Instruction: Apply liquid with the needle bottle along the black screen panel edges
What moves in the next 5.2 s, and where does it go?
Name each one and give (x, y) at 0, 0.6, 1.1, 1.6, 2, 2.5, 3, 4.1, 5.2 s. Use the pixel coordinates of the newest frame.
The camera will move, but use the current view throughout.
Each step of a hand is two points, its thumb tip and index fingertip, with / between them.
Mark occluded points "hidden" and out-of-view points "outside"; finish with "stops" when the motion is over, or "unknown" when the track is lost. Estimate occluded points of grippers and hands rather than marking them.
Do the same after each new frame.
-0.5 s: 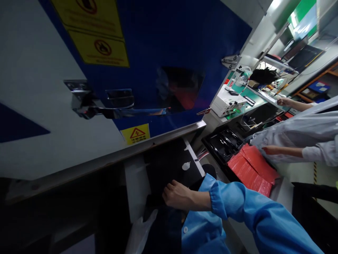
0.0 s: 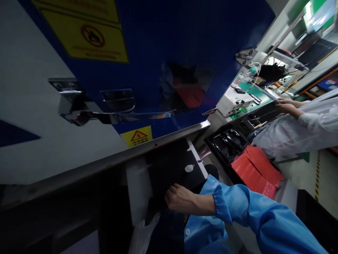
black screen panel: (166, 227) (166, 227) (164, 240) (167, 238) (166, 238) (166, 235) (166, 237) (167, 237) outside
small rectangular razor blade: hidden hidden hidden hidden hidden (170, 195) (170, 193) (172, 184) (174, 199)
left hand: (158, 213)/(155, 220) (156, 219)/(154, 216) (158, 212)/(161, 217) (159, 214)/(150, 229) (160, 213)/(151, 230) (161, 212)/(149, 230) (160, 214)/(149, 231) (159, 213)/(151, 228) outside
right hand: (165, 200)/(168, 199) (167, 198)/(168, 197) (172, 196)/(170, 198) (170, 195)/(171, 197) (168, 193)/(170, 197) (167, 193)/(171, 197) (167, 192)/(171, 197) (169, 184)/(171, 190) (198, 249)/(198, 245)

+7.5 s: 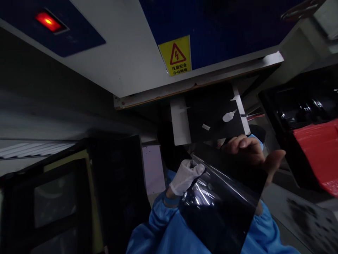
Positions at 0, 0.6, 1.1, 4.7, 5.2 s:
black screen panel: (223, 201) (234, 207) (235, 207) (233, 198) (201, 166)
right hand: (285, 149)/(240, 152) (304, 151)/(254, 162) (304, 152)/(255, 164) (273, 155)/(242, 171) (229, 165)/(219, 155)

